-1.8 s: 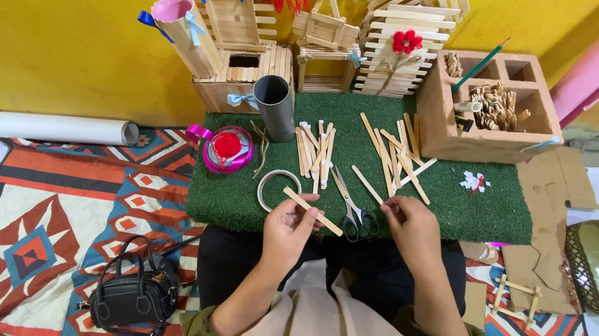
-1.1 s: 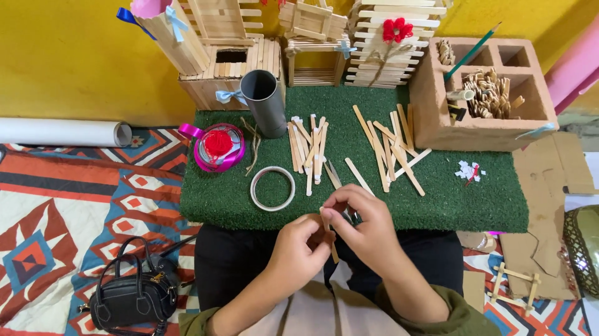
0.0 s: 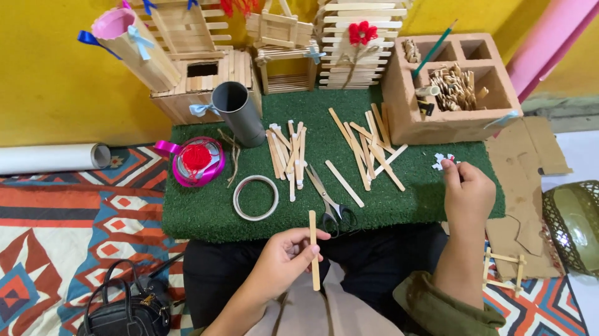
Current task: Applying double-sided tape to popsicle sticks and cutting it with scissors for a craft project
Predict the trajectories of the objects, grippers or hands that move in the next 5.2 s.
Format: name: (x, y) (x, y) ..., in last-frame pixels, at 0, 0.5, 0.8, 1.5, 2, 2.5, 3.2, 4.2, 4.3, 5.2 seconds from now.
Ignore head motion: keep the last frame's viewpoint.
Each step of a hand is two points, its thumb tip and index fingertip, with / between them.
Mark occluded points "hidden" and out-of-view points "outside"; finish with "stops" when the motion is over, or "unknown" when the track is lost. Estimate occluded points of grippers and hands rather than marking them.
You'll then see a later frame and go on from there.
wooden popsicle stick: (314, 250) (270, 210) (255, 205) (258, 204) (334, 168) (336, 173) stops
roll of white double-sided tape: (256, 198) (256, 198) (256, 198) (256, 198) (256, 198) (258, 194) (270, 208) (286, 223) stops
black-handled scissors: (328, 201) (328, 201) (328, 201) (328, 201) (328, 201) (318, 192) (322, 200) (305, 228) (305, 228) (309, 231)
left hand: (317, 250)/(327, 238) (267, 210)/(273, 197) (255, 205)/(259, 192) (262, 204)/(265, 192) (287, 207)/(264, 173) (271, 212)/(270, 197) (272, 217)/(266, 203) (283, 242)/(291, 223) (284, 243)/(291, 224) (285, 244)/(288, 238)
right hand: (447, 163)/(452, 182) (451, 162)/(453, 165) (463, 160)/(460, 184) (436, 181)/(477, 140) (350, 194)/(348, 188) (329, 204)/(325, 193) (331, 231)/(338, 208) (334, 249)/(317, 222) (336, 251)/(317, 221) (342, 246)/(318, 224)

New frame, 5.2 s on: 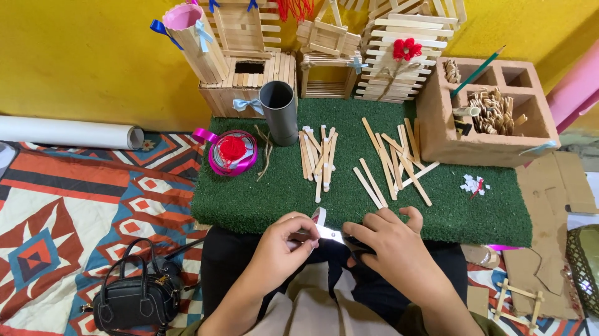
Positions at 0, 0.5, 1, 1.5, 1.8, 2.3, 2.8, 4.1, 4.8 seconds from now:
wooden popsicle stick: (368, 189) (368, 189) (368, 189) (368, 189) (369, 188) (326, 211) (326, 209) (336, 213) (337, 260)
roll of white double-sided tape: (316, 225) (298, 212) (317, 232) (318, 217) (278, 191) stops
black-handled scissors: (339, 236) (356, 200) (354, 191) stops
left hand: (312, 246)/(316, 241) (291, 223)/(285, 195) (311, 233)/(314, 210) (311, 231)/(294, 190) (292, 204)/(300, 188) (329, 214)/(327, 193) (320, 205)/(316, 192) (333, 227)/(336, 208) (343, 239)/(341, 223)
right hand: (368, 256)/(347, 231) (349, 223)/(367, 211) (345, 208)/(341, 198) (341, 223)/(342, 216) (379, 210)/(383, 203) (344, 239)/(353, 226) (345, 235)/(354, 234) (336, 210)/(339, 212) (348, 223)/(347, 225)

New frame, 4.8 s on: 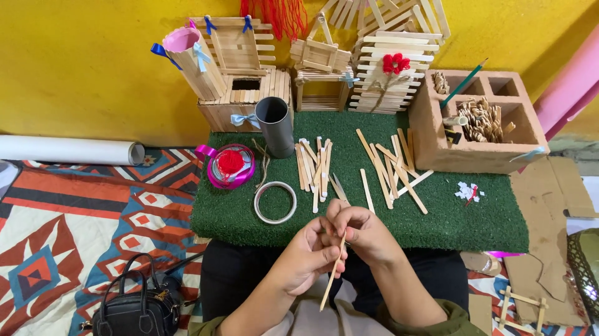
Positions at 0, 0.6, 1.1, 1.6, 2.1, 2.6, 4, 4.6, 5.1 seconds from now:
wooden popsicle stick: (333, 271) (335, 217) (356, 195) stops
roll of white double-sided tape: (275, 203) (275, 203) (279, 205) (295, 210) (295, 213) (293, 221) (309, 239) (293, 231) (313, 245)
black-handled scissors: (343, 196) (343, 196) (343, 196) (343, 196) (341, 207) (353, 219) (333, 240) (354, 210) (344, 208)
left hand: (339, 250)/(337, 233) (324, 228)/(301, 190) (288, 219)/(296, 197) (303, 233)/(296, 198) (301, 235)/(304, 212) (296, 235)/(290, 208) (308, 256)/(316, 233) (294, 244)/(288, 217) (311, 253)/(312, 224)
right hand: (343, 234)/(343, 236) (340, 231)/(337, 214) (368, 206)/(369, 205) (322, 230)/(318, 203) (347, 231)/(342, 208) (368, 250)/(369, 225) (349, 276)/(343, 243) (346, 237)/(369, 227) (322, 228)/(323, 222)

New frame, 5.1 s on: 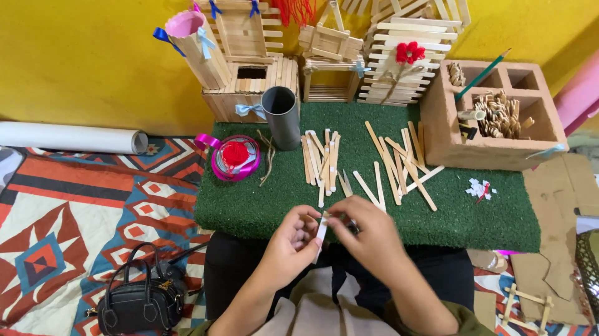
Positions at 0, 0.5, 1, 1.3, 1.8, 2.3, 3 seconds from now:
wooden popsicle stick: (368, 190) (371, 194) (339, 207) (315, 205) (318, 206) (319, 206) (343, 222)
roll of white double-sided tape: (319, 237) (278, 197) stops
left hand: (317, 246)/(318, 216) (292, 218)/(295, 189) (337, 234)/(338, 212) (324, 222)/(328, 223) (328, 229)/(328, 231) (330, 229)/(329, 231) (344, 243)/(348, 249)
right hand: (329, 221)/(330, 214) (380, 211)/(387, 205) (353, 233)/(363, 227) (349, 230)/(349, 223) (340, 241)/(339, 242) (340, 243)/(339, 242) (344, 264)/(351, 255)

